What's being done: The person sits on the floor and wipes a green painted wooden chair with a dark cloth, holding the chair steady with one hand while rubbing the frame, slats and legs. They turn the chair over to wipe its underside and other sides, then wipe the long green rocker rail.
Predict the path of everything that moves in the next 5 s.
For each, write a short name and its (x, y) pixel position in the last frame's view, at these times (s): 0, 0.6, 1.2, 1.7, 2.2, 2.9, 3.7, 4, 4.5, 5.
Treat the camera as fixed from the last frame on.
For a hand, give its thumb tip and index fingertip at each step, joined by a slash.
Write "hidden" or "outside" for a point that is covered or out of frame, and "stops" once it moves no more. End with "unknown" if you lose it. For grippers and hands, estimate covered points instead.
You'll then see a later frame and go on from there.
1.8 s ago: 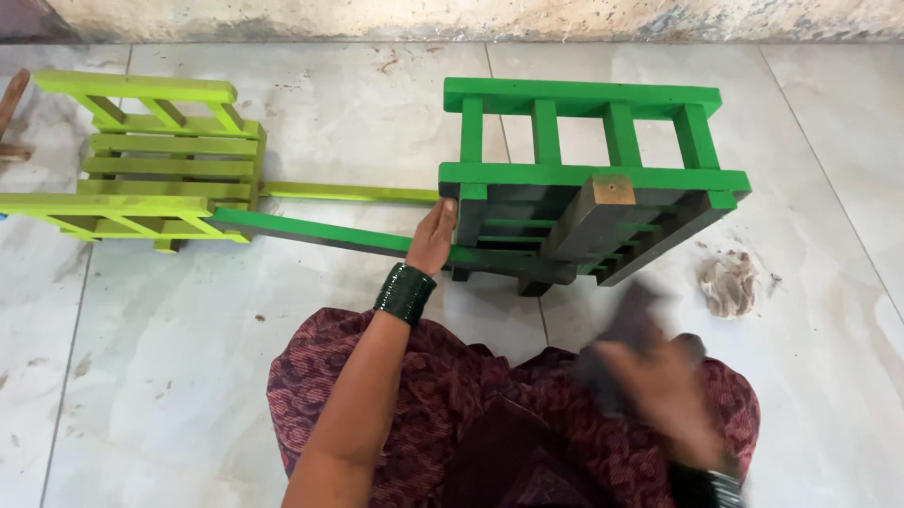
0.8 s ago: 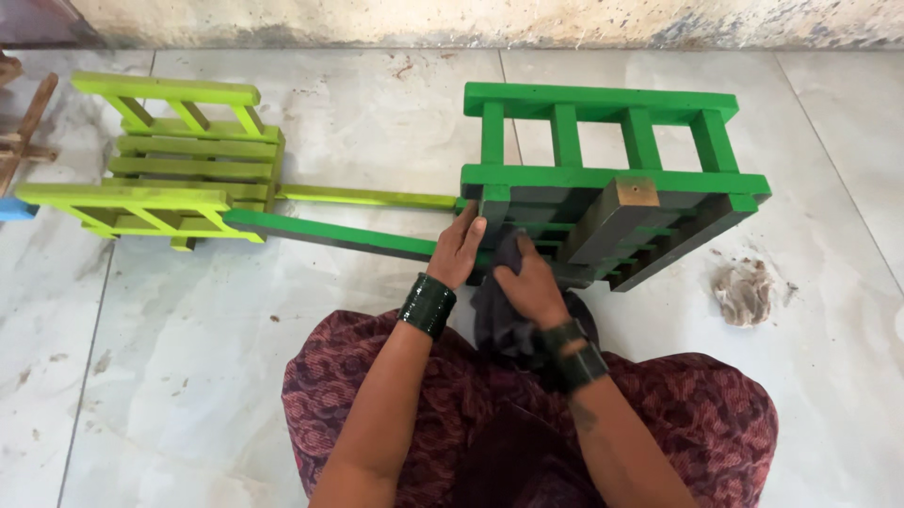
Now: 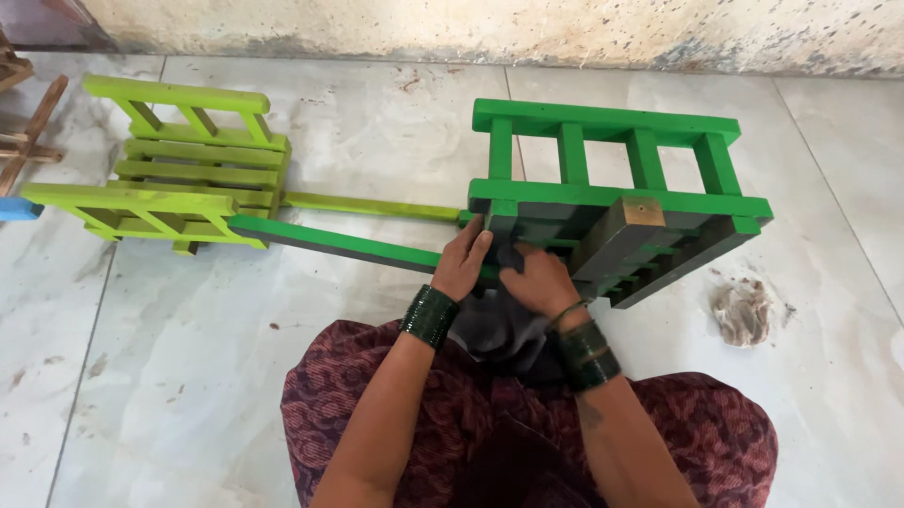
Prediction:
green wooden chair frame with long rail: (593, 209) (593, 216) (564, 229) (558, 221) (517, 224) (489, 247) (504, 238) (509, 234) (516, 230) (523, 221)
dark cloth: (506, 319) (529, 283) (497, 326) (554, 337) (514, 363) (505, 362) (492, 357) (512, 349) (520, 342) (512, 347)
left hand: (489, 232)/(481, 213) (489, 236)/(480, 215) (459, 249)/(453, 227) (451, 242)/(451, 222) (407, 249)/(412, 225) (377, 268)/(384, 241) (395, 257)/(404, 233) (402, 255)/(406, 232) (408, 250)/(412, 225) (417, 243)/(420, 221)
right hand: (508, 268)/(514, 247) (552, 237)/(571, 204) (513, 283)/(568, 253) (589, 305)/(625, 269) (570, 328)/(589, 299) (547, 316)/(602, 295) (530, 323)/(563, 290) (555, 309)/(600, 273) (560, 294)/(591, 275) (550, 317)/(567, 296)

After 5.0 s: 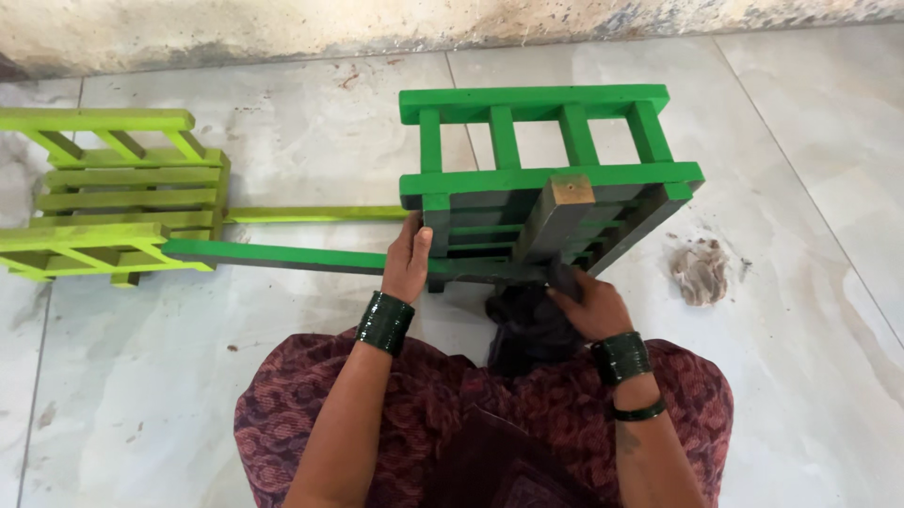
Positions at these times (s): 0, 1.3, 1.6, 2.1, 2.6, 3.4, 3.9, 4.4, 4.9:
green wooden chair frame with long rail: (530, 192) (509, 195) (502, 194) (492, 203) (496, 207) (514, 202) (522, 193) (547, 164) (561, 157)
dark cloth: (533, 322) (517, 322) (504, 323) (491, 350) (492, 349) (523, 334) (526, 321) (532, 303) (554, 299)
left hand: (426, 229)/(422, 207) (400, 225)/(399, 201) (392, 223)/(393, 202) (379, 236)/(381, 209) (382, 239)/(383, 213) (405, 231)/(403, 206) (415, 224)/(412, 201) (448, 189)/(438, 169) (462, 184)/(452, 167)
right hand: (567, 285)/(580, 262) (557, 276)/(574, 253) (528, 279)/(536, 254) (504, 286)/(520, 264) (501, 298)/(530, 267) (546, 265)/(538, 263) (573, 275)/(606, 222) (553, 257)/(572, 239) (583, 265)/(578, 249)

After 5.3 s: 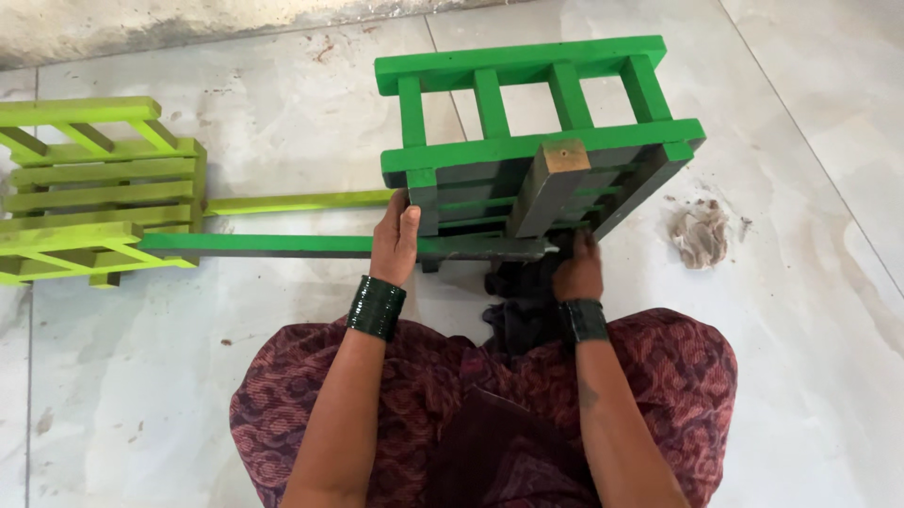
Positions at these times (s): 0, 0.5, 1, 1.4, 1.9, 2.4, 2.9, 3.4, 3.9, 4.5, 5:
green wooden chair frame with long rail: (523, 161) (525, 164) (533, 161) (525, 167) (518, 166) (520, 161) (520, 162) (517, 167) (510, 173) (493, 189) (474, 208)
dark cloth: (527, 296) (527, 289) (547, 280) (601, 270) (560, 289) (541, 290) (541, 280) (556, 269) (543, 280) (523, 306) (512, 324)
left hand: (417, 200)/(413, 179) (419, 202)/(415, 181) (426, 203)/(419, 182) (420, 209)/(415, 188) (412, 208)/(409, 186) (412, 203)/(406, 181) (411, 205)/(408, 181) (409, 212)/(406, 191) (403, 218)/(399, 198) (385, 237)/(385, 214) (366, 258)/(368, 233)
right hand: (570, 251)/(582, 211) (573, 242)/(593, 205) (593, 251)/(615, 210) (675, 220)/(698, 182) (615, 258)/(635, 226) (571, 274)/(598, 229) (573, 231)/(623, 188) (597, 218)/(653, 175) (582, 245)/(630, 205) (558, 271)/(579, 224) (553, 283)/(584, 235)

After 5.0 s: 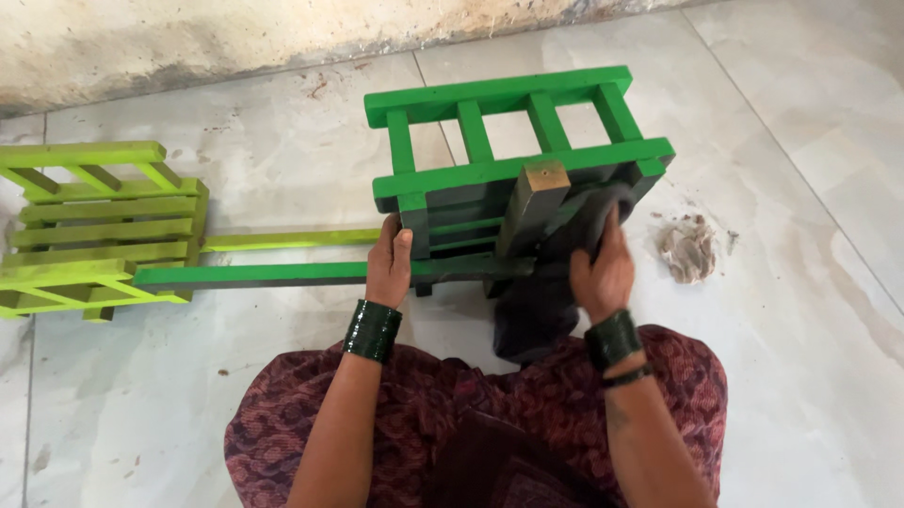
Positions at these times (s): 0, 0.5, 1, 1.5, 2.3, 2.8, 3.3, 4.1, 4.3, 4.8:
dark cloth: (544, 294) (547, 299) (532, 306) (535, 296) (532, 296) (526, 304) (533, 294) (534, 297) (529, 295) (526, 301)
right hand: (581, 251)/(609, 203) (589, 235)/(593, 190) (571, 243)/(572, 199) (577, 234)/(585, 188) (568, 244)/(593, 198) (553, 244)/(552, 209) (574, 232)/(584, 199) (577, 258)/(591, 224) (563, 255)/(574, 218) (545, 249)/(536, 221)

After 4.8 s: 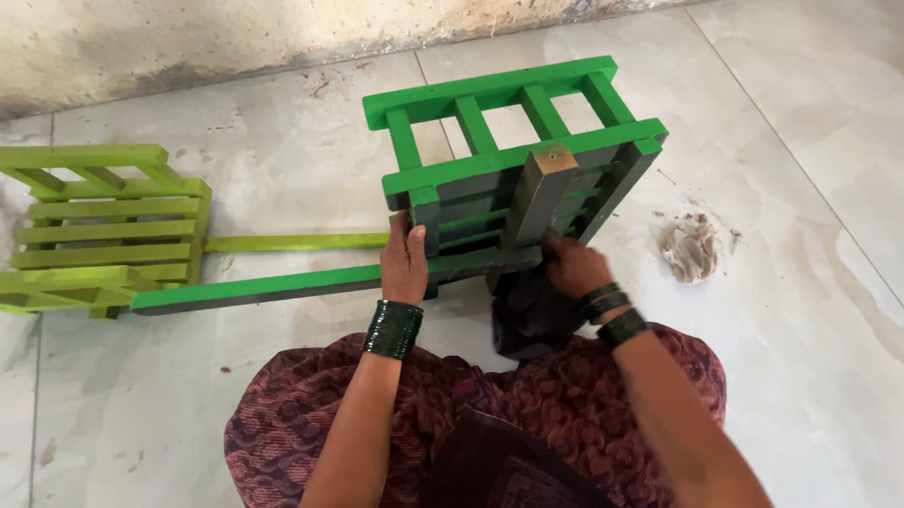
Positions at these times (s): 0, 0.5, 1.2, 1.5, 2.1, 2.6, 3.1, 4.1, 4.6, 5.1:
green wooden chair frame with long rail: (510, 171) (514, 171) (515, 171) (514, 167) (506, 169) (517, 163) (526, 158) (521, 154) stops
left hand: (420, 226)/(411, 208) (421, 227)/(413, 210) (422, 227)/(413, 207) (431, 230)/(412, 205) (428, 240)/(409, 221) (437, 237)/(416, 222) (445, 229)/(423, 215) stops
right hand: (553, 255)/(543, 226) (564, 255)/(561, 225) (577, 274)/(576, 248) (563, 268)/(568, 232) (531, 266)/(534, 244) (563, 261)/(569, 229) (558, 272)/(566, 240) (533, 270)/(535, 254) (532, 277)/(545, 252) (538, 262)/(554, 247)

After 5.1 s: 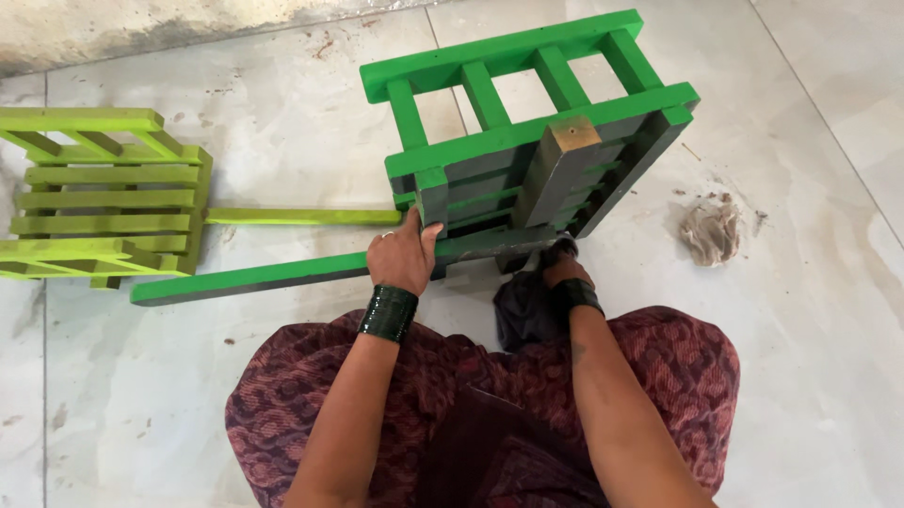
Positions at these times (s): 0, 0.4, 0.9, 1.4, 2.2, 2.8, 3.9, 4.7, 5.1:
green wooden chair frame with long rail: (524, 147) (528, 145) (528, 146) (527, 143) (527, 138) (533, 132) (543, 126) stops
dark cloth: (528, 306) (528, 301) (530, 290) (528, 290) (523, 298) (565, 242) (496, 264) (499, 244) (489, 231)
left hand: (438, 223)/(415, 205) (440, 222)/(416, 204) (439, 222)/(415, 204) (439, 219)/(418, 201) (442, 213)/(420, 198) (447, 208)/(424, 192) (459, 207)/(434, 185) (470, 211)/(444, 192) (469, 217)/(441, 201)
right hand: (540, 257)/(558, 242) (541, 240)/(564, 231) (562, 243)/(585, 204) (566, 236)/(580, 192) (527, 249)/(537, 220) (619, 185)/(613, 144) (531, 261)/(521, 227) (523, 205)/(527, 168) (527, 183)/(527, 134)

